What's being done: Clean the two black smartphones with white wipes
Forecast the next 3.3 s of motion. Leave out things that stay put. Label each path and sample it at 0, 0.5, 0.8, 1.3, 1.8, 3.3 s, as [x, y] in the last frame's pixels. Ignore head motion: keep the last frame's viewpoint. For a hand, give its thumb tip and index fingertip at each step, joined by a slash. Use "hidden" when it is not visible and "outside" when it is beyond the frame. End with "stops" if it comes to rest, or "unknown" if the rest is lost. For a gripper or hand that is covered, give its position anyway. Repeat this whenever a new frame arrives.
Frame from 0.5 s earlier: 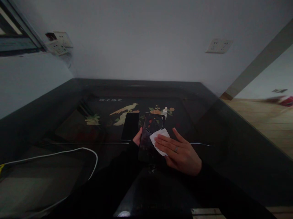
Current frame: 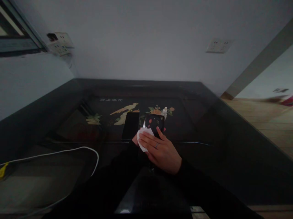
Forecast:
white wipe: [145, 139] [144, 152] [142, 145] [158, 157] [155, 146] [144, 161]
right hand: [145, 154]/[137, 144] [149, 164]/[139, 153] [145, 160]/[137, 150] [163, 171]/[153, 160] [159, 159]/[150, 150] [150, 176]/[140, 165]

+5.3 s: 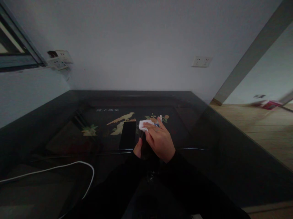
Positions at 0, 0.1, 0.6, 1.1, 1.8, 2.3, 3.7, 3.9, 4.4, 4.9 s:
black smartphone with round camera: [150, 147] [151, 148] [152, 152] [153, 153] [151, 149] [148, 146] [146, 143] stops
white wipe: [146, 126] [150, 125] [154, 127] [154, 128] [165, 129] [160, 140] [156, 162] [149, 166] [156, 167] [148, 168]
left hand: [144, 133]/[151, 130] [143, 135]/[153, 133] [143, 139]/[160, 142] [145, 138]/[164, 145] [142, 137]/[158, 138] [138, 137]/[154, 132] [137, 133]/[152, 132] [137, 133]/[152, 133] [137, 133]/[152, 132] [137, 133]/[154, 133]
right hand: [146, 131]/[141, 128] [152, 130]/[146, 128] [159, 132]/[150, 131] [162, 126]/[156, 133] [171, 128]/[161, 128] [164, 151]/[157, 139] [164, 173]/[154, 167] [154, 174]/[143, 169] [164, 174]/[152, 168] [156, 174]/[144, 171]

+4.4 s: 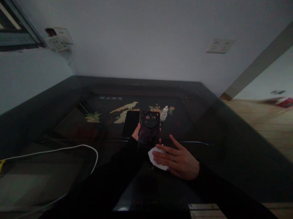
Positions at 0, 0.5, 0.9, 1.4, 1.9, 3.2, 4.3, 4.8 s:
black smartphone with round camera: [149, 133] [150, 134] [149, 134] [151, 136] hidden [155, 141] [158, 142] [158, 143]
white wipe: [158, 158] [150, 158] [180, 127] [165, 131] [143, 141] [174, 123] [170, 125] [175, 124]
right hand: [166, 165]/[154, 159] [159, 164]/[146, 161] [189, 127]/[180, 128] [168, 137]/[163, 131] [149, 147]/[143, 145] [171, 127]/[168, 118] [168, 125]/[164, 125] [171, 125]/[169, 125]

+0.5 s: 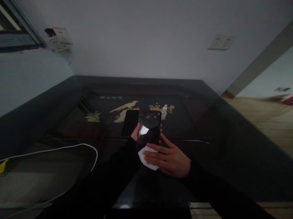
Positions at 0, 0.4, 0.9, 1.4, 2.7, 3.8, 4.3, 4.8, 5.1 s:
black smartphone with round camera: [149, 133] [148, 133] [150, 135] hidden [154, 140] [157, 142] stops
white wipe: [149, 157] [179, 126] [164, 130] [142, 140] [173, 122] [169, 124] [174, 123] [174, 125] [170, 125]
right hand: [157, 163]/[145, 160] [188, 126]/[179, 127] [166, 136]/[162, 130] [148, 146]/[141, 144] [171, 126]/[167, 117] [166, 124]/[163, 124] [170, 124]/[168, 124] [168, 126]/[166, 126] [165, 127]/[162, 125]

